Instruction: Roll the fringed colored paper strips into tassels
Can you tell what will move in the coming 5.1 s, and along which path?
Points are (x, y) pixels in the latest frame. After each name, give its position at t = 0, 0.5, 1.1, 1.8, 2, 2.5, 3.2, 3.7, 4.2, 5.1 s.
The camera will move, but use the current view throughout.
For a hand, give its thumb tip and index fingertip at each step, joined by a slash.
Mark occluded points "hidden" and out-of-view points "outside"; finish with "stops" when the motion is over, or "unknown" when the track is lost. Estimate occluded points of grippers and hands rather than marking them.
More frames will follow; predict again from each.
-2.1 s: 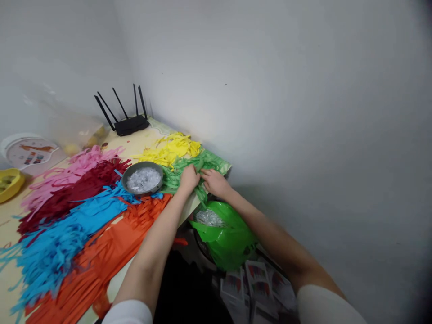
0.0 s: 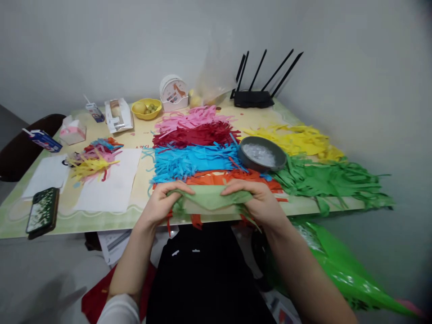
left hand: (181, 194)/(192, 195) (195, 196)/(188, 195) (190, 193)/(191, 192) (195, 194)/(188, 194) (194, 194)/(191, 191) (189, 192)/(193, 193) (195, 194)/(192, 197) (193, 194)/(198, 195) (206, 205)/(212, 206) (204, 196)/(214, 192)
right hand: (230, 194)/(222, 197) (235, 196)/(228, 204) (226, 192)/(225, 193) (224, 193)/(224, 194) (225, 192)/(221, 189) (228, 192)/(222, 193) (224, 194)/(222, 194) (225, 195)/(220, 197) (230, 213)/(214, 216) (213, 201)/(212, 208)

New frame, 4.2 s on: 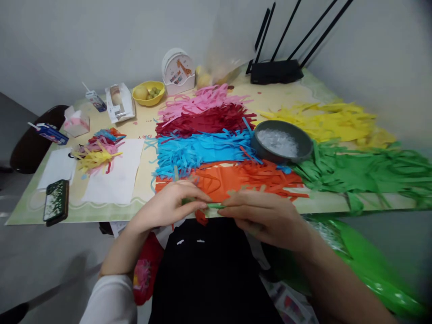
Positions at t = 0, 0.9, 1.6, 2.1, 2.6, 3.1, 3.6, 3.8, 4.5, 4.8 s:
green fringed paper sheet: (212, 205) (215, 200) (219, 179) (214, 206) (209, 198) (204, 200) (201, 205) stops
small clear plastic clip: hidden hidden hidden hidden (235, 168) (212, 181) (210, 182) (209, 183) (208, 185) (207, 186)
left hand: (206, 206)/(213, 206) (205, 195)/(216, 192) (197, 168)/(202, 167) (211, 179)/(213, 174) (212, 175)/(211, 175) (206, 183)/(207, 185) (207, 186)/(207, 187) (206, 186)/(207, 185) (203, 186)/(202, 188) (204, 188)/(201, 188)
right hand: (233, 216)/(214, 220) (213, 203)/(213, 209) (262, 140)/(254, 140) (259, 140)/(257, 141) (240, 162)/(239, 159) (214, 183)/(213, 181) (209, 183)/(209, 180) (210, 182)/(210, 182) (209, 185)/(209, 184) (208, 184)/(207, 184)

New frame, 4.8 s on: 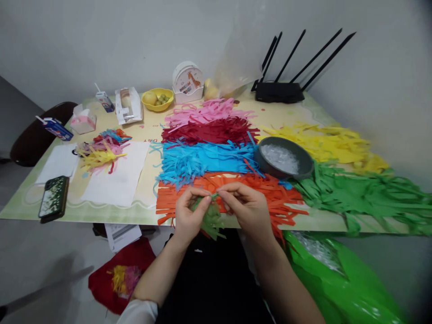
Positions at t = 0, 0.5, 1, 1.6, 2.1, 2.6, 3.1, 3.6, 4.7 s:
green fringed paper sheet: (211, 216) (203, 214) (75, 175) (103, 165) stops
orange fringed paper sheet: (223, 182) (223, 182) (223, 182) (223, 182) (236, 192) (236, 192) (186, 171) hidden (220, 190)
left hand: (212, 197)/(209, 196) (202, 202)/(195, 204) (106, 163)/(108, 160) (226, 210)/(226, 203) (227, 205)/(228, 204) (222, 196)/(225, 199) (150, 160)/(147, 163) unknown
right hand: (216, 193)/(215, 193) (211, 191)/(211, 196) (236, 192)/(232, 190) (241, 208)/(235, 203) (246, 204)/(244, 208) (240, 210)/(231, 205) (239, 191)/(233, 181) (234, 206)/(232, 195) (255, 190)/(235, 179)

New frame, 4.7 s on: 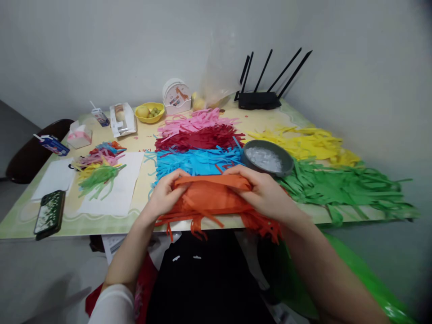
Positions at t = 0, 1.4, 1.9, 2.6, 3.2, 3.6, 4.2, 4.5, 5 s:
orange fringed paper sheet: (208, 191) (217, 180) (209, 185) (208, 188) (209, 191) stops
left hand: (188, 184)/(192, 183) (190, 178)/(191, 180) (183, 187)/(191, 187) (189, 191)/(191, 191) (196, 184)/(191, 187) (189, 186)/(193, 191) (195, 190)/(193, 192) (193, 191)/(199, 190) (196, 192)/(199, 187)
right hand: (239, 189)/(221, 181) (259, 171)/(243, 161) (235, 183)/(221, 182) (242, 189)/(230, 196) (228, 188)/(228, 193) (232, 188)/(227, 192) (228, 190)/(226, 191) stops

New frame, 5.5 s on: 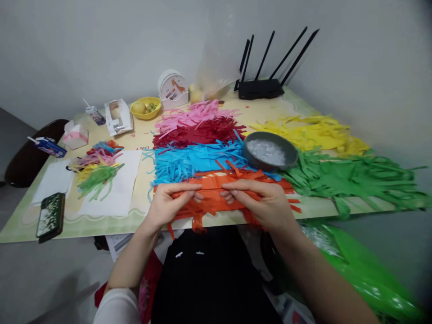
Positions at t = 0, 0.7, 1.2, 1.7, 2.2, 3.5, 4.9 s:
orange fringed paper sheet: (211, 189) (214, 203) (211, 199) (215, 183) (201, 181) (205, 195) (194, 204)
small clear plastic clip: hidden hidden hidden hidden hidden (212, 185) (202, 193)
left hand: (195, 191)/(202, 188) (207, 199)/(211, 201) (202, 196)/(210, 195) (209, 180)/(213, 174) (186, 165)/(187, 165) (205, 185)/(206, 184) (202, 194)/(196, 192)
right hand: (229, 191)/(222, 189) (233, 211)/(217, 211) (212, 203)/(209, 205) (212, 179)/(210, 180) (265, 155)/(264, 158) (212, 186)/(210, 183) (200, 190)/(200, 192)

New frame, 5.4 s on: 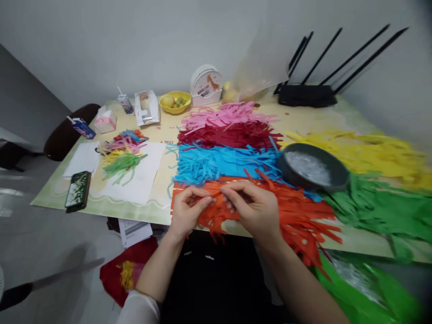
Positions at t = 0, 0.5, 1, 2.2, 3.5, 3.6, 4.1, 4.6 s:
orange fringed paper sheet: (214, 207) (103, 178) (107, 179) (111, 176) stops
blue fringed paper sheet: (228, 163) (228, 163) (228, 163) (238, 161) (206, 161) (226, 176) (249, 193) (249, 185)
left hand: (210, 197)/(206, 198) (132, 166)/(134, 165) (126, 172)/(128, 173) (229, 158)/(230, 159) (207, 173)/(216, 169) (205, 177)/(219, 170) (210, 182)/(226, 183) (226, 182)/(224, 169)
right hand: (220, 189)/(217, 194) (238, 184)/(233, 186) (260, 176)/(256, 177) (245, 169)/(241, 167) (221, 184)/(226, 150) (236, 180)/(223, 157) (286, 191)/(256, 187) (272, 181)/(265, 165)

